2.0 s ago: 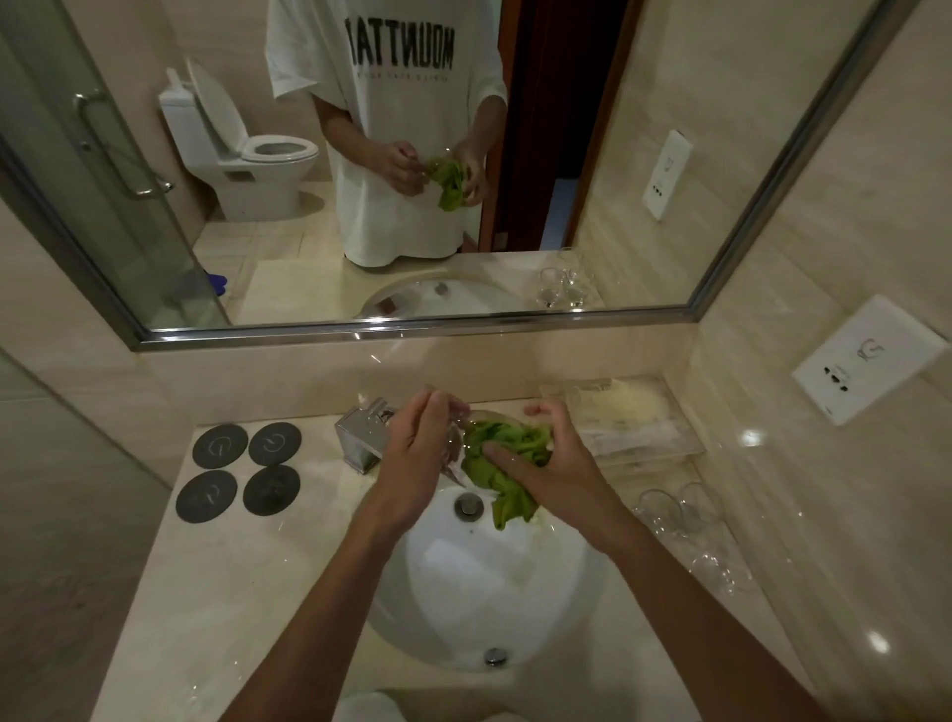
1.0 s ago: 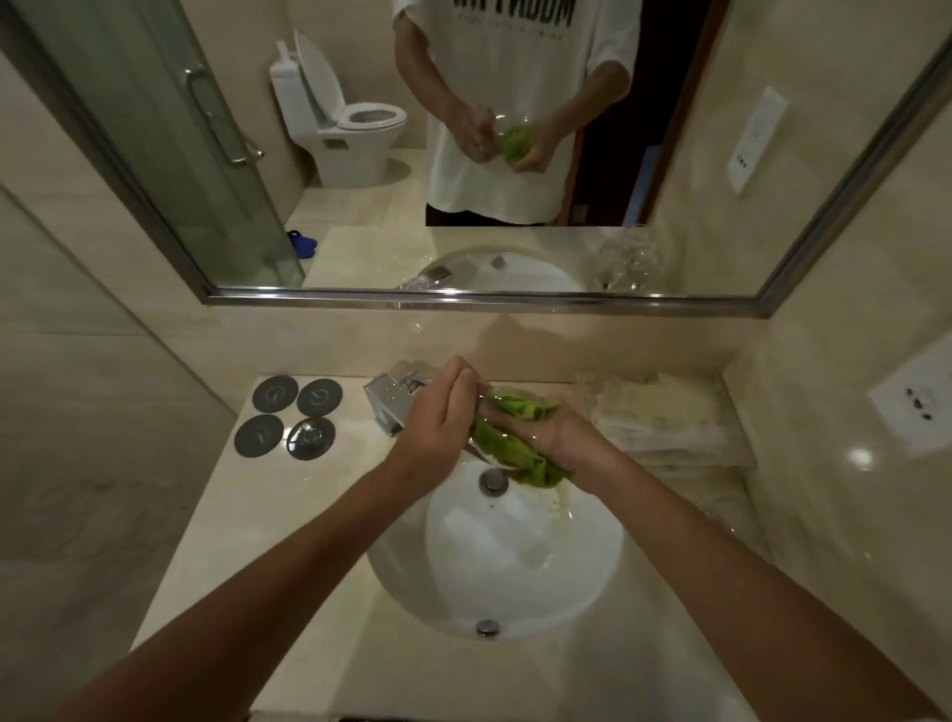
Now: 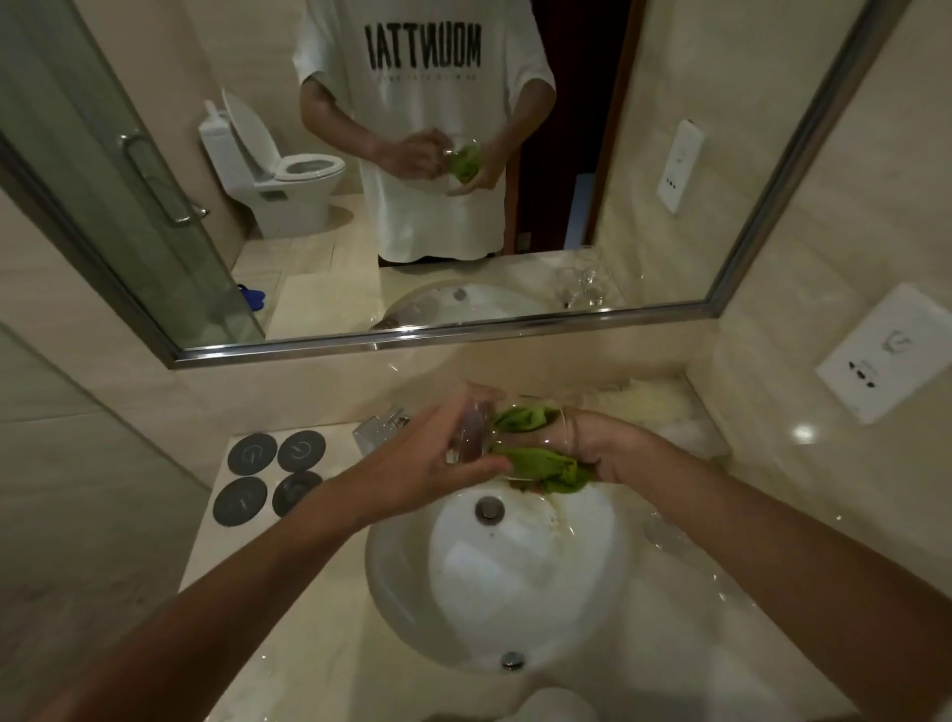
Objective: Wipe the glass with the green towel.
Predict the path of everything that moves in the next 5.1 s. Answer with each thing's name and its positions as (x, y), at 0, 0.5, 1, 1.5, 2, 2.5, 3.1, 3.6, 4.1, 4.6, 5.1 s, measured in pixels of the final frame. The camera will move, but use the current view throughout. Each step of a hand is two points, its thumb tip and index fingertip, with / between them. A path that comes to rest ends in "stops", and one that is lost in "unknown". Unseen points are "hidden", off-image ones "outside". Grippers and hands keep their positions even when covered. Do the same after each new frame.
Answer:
green towel: (541, 454) (515, 417) (522, 430) (520, 421) (522, 430) (585, 493) (763, 596) (800, 610) (708, 511) (652, 422) (656, 437)
clear drinking glass: (513, 436) (476, 434) (481, 425) (467, 422) (476, 425) (558, 479) (677, 579) (707, 584) (719, 560) stops
left hand: (516, 456)/(513, 403) (467, 385)/(483, 408) (496, 458)/(493, 388) (482, 417)/(478, 385) (490, 461)/(485, 368) (560, 523)/(586, 428) (684, 619)/(697, 549) (695, 612)/(717, 557) (700, 534)/(689, 486) (648, 440)/(636, 402) (652, 526)/(677, 477)
right hand: (484, 444)/(491, 457) (479, 417)/(493, 408) (476, 420)/(476, 420) (476, 419)/(491, 418) (475, 427)/(480, 430) (569, 475)/(567, 483) (745, 565)/(743, 563) (784, 581)/(788, 568) (708, 499)/(727, 492) (667, 404)/(684, 405) (702, 527)/(692, 475)

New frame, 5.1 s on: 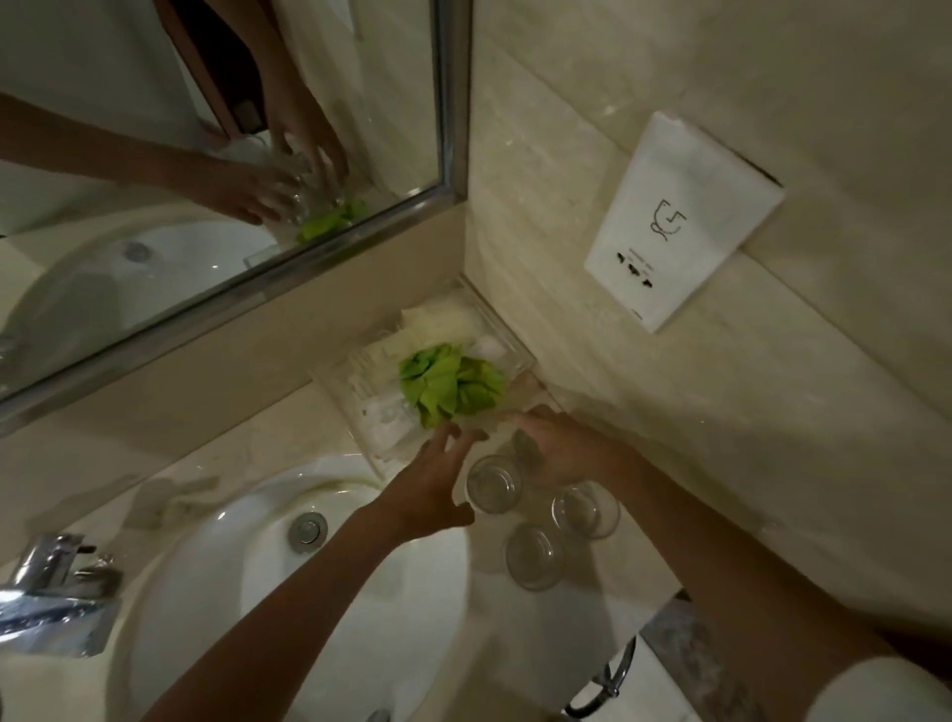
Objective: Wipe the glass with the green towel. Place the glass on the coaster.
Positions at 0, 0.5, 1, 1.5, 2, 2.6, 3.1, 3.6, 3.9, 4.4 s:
clear drinking glass: (494, 484) (491, 485) (302, 604) outside outside outside outside outside outside outside
clear drinking glass: (531, 448) (530, 455) (360, 567) outside outside outside outside outside outside outside
left hand: (471, 512)/(482, 435) (494, 527)/(491, 447) (327, 611)/(267, 590) outside outside outside outside outside outside outside
right hand: (523, 484)/(500, 417) (515, 484)/(515, 428) (355, 619)/(342, 537) outside outside outside outside outside outside outside

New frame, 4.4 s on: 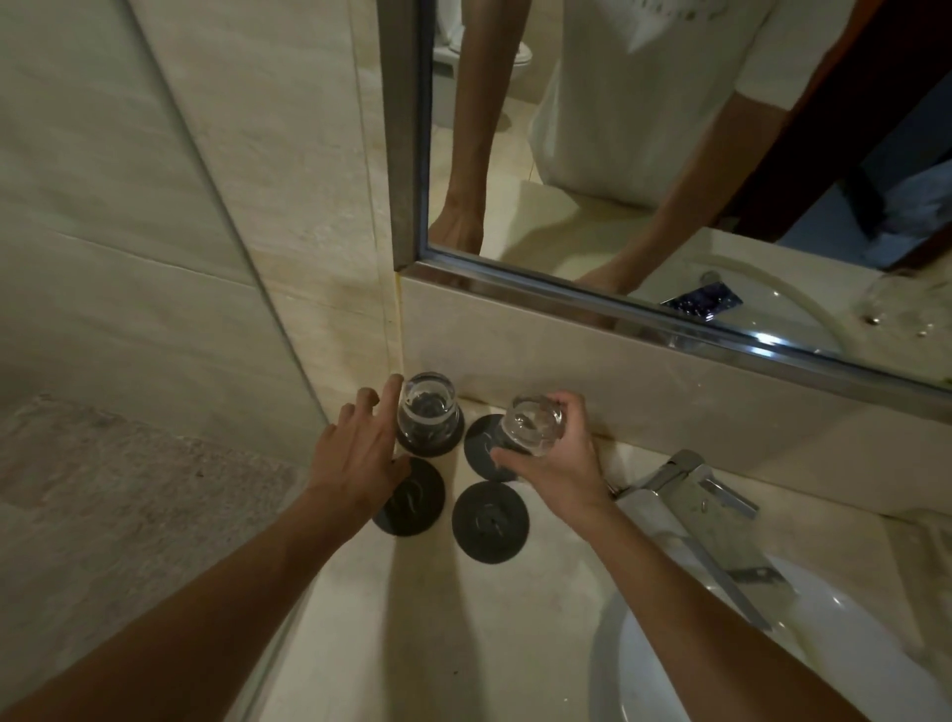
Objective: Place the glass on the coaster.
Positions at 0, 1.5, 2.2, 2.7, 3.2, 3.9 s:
clear drinking glass: outside outside outside outside outside (526, 698)
clear drinking glass: (531, 427) (506, 431) stops
clear drinking glass: outside outside outside outside outside (698, 704)
left hand: (412, 457)/(391, 369) outside/(843, 710) outside outside outside (540, 660)/(494, 628)
right hand: (491, 456)/(538, 399) outside outside outside outside outside/(683, 621)

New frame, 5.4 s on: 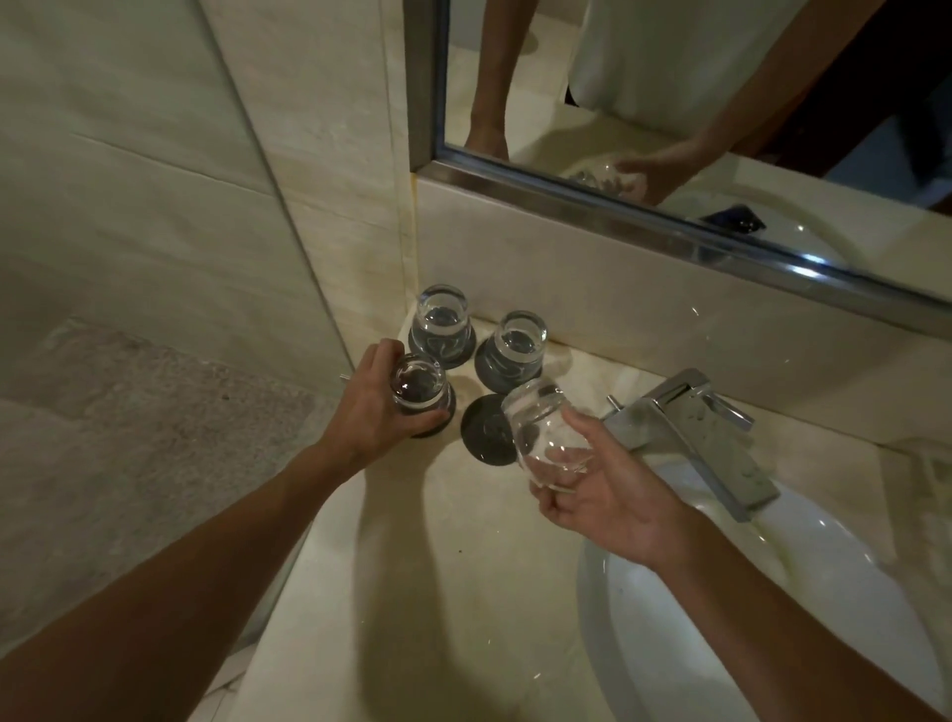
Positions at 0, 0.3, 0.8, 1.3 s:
clear drinking glass: (547, 433) (546, 419) (502, 418) (507, 420)
left hand: (446, 417)/(413, 362) (445, 418)/(412, 363) (448, 421)/(414, 352) (453, 413)/(438, 352)
right hand: (549, 418)/(528, 451) (518, 430)/(537, 403) (471, 450)/(507, 385) (481, 458)/(517, 376)

